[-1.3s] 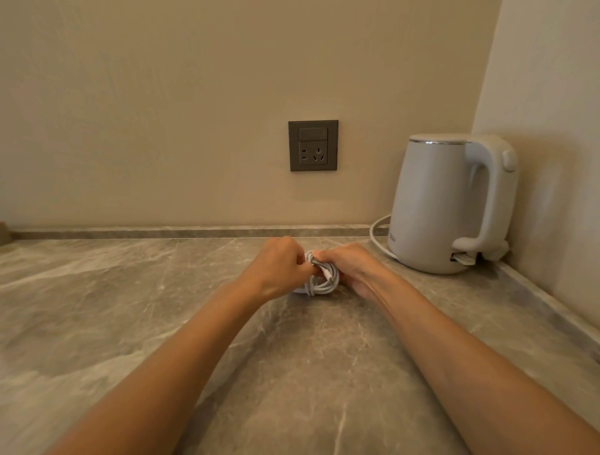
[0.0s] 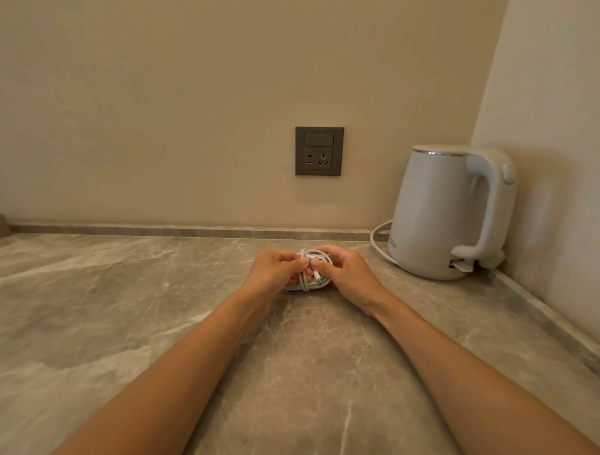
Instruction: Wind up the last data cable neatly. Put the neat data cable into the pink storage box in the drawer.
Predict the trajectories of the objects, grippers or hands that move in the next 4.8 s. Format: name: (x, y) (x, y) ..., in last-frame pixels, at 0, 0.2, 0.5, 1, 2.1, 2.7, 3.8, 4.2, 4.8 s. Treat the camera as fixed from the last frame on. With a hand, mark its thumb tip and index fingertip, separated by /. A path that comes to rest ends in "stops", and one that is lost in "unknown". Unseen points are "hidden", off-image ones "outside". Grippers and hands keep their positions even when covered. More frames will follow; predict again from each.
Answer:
left hand: (307, 258)/(314, 268) (306, 260)/(314, 269) (310, 261)/(316, 270) (286, 264)/(288, 264) unknown
right hand: (309, 259)/(304, 251) (313, 251)/(305, 257) (317, 250)/(306, 259) (317, 242)/(304, 247) unknown

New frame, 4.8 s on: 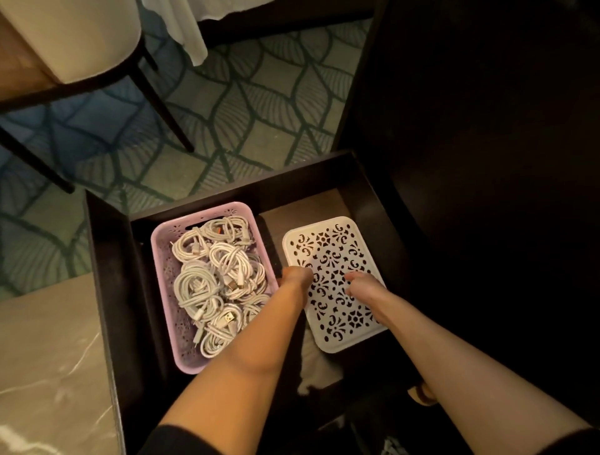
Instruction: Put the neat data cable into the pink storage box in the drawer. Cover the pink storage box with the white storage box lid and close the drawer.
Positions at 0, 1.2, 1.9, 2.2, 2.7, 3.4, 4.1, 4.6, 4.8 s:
pink storage box: (216, 283) (216, 283) (249, 284) (263, 284) (272, 278) (267, 272) (277, 295) stops
white perforated box lid: (334, 281) (265, 247) (227, 282) (260, 275) (269, 271) (264, 265) (272, 291) stops
dark wooden drawer: (262, 300) (262, 300) (262, 300) (262, 300) (262, 300) (262, 300) (262, 300) (299, 321) (338, 308)
left hand: (303, 273)/(297, 272) (207, 221)/(174, 217) (193, 276)/(160, 271) (202, 267)/(201, 266) (218, 266)/(216, 271) (200, 257)/(207, 265) (179, 242)/(129, 202) (192, 277)/(127, 265) (249, 256)/(231, 251)
right hand: (354, 291)/(345, 273) (321, 236)/(307, 217) (283, 271)/(263, 267) (315, 258)/(294, 254) (317, 263)/(321, 259) (312, 255)/(315, 252) (338, 246)/(334, 236) (353, 249)/(352, 244) (401, 243)/(398, 235)

